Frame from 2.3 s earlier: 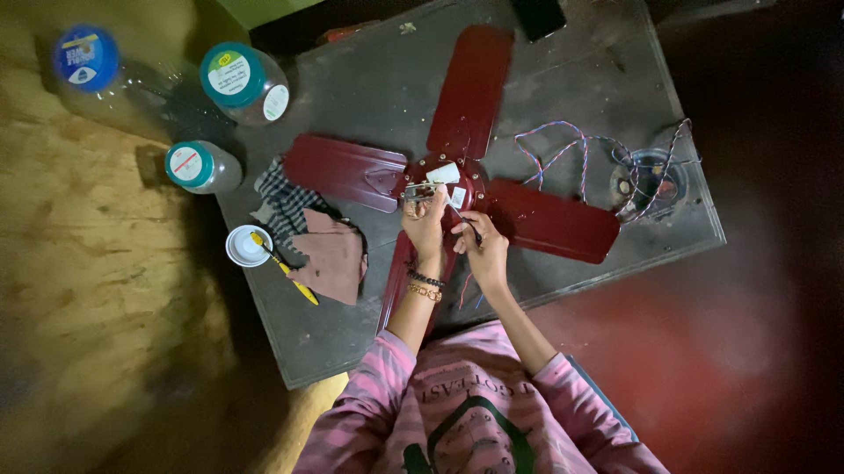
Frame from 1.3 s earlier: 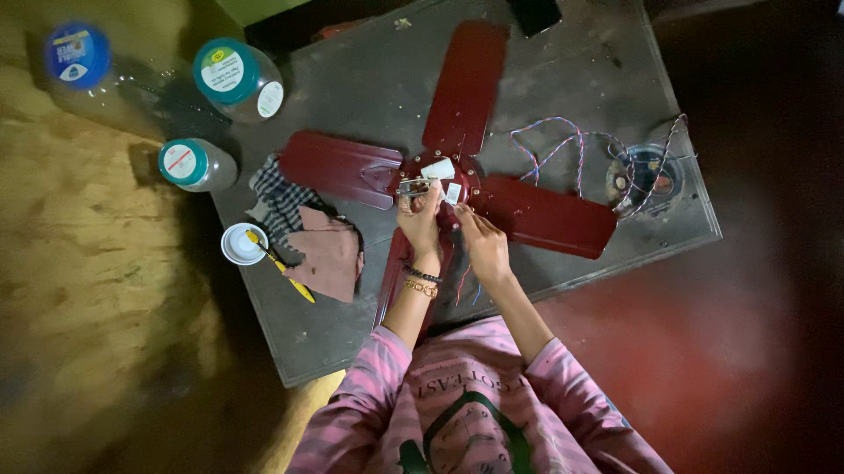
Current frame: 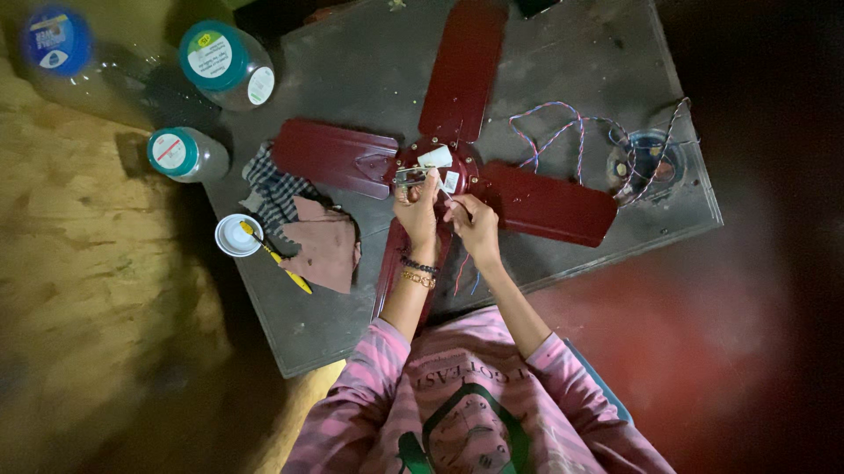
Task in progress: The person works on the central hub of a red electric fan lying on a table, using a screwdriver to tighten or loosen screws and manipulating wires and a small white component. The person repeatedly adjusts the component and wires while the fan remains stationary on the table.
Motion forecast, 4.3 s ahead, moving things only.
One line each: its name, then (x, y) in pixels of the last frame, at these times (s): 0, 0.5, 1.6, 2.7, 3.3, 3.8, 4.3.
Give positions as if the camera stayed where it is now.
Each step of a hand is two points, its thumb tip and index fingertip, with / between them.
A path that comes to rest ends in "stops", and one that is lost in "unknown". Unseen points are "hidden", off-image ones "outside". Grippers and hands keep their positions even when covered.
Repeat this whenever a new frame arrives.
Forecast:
small dark-handled screwdriver: (450, 199) (457, 199) (458, 209) (454, 207) (459, 211) (484, 198) (462, 205)
right hand: (455, 209)/(449, 204) (459, 205)/(457, 196) (464, 220)/(463, 214) (462, 220)/(458, 214) (460, 220)/(464, 211) (479, 208)/(474, 198) (467, 214)/(460, 197)

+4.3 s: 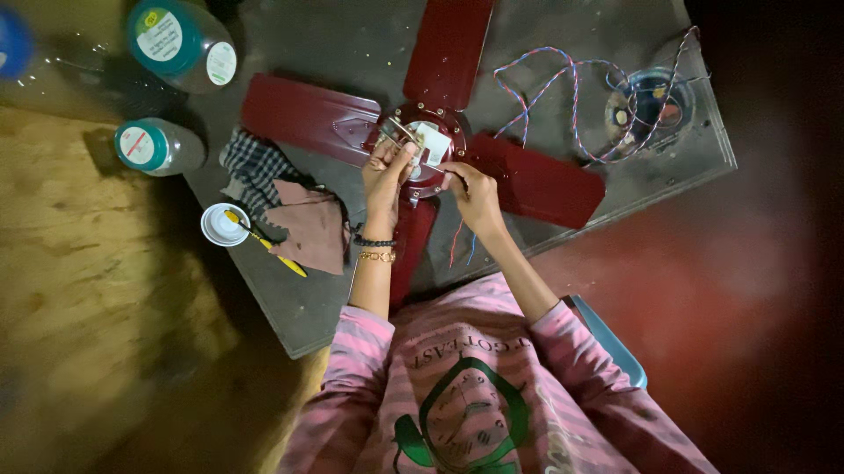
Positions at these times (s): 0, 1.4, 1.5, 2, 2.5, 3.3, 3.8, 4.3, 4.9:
small dark-handled screwdriver: (447, 172) (436, 166) (436, 165) (439, 168) (436, 170) (435, 170) (434, 168) (451, 170) (545, 92)
right hand: (453, 181)/(443, 164) (451, 169)/(436, 158) (450, 167)/(435, 159) (449, 174)/(438, 165) (444, 172)/(435, 165) (444, 173)/(434, 165) (444, 169)/(433, 164) (455, 174)/(450, 167) (547, 98)/(546, 91)

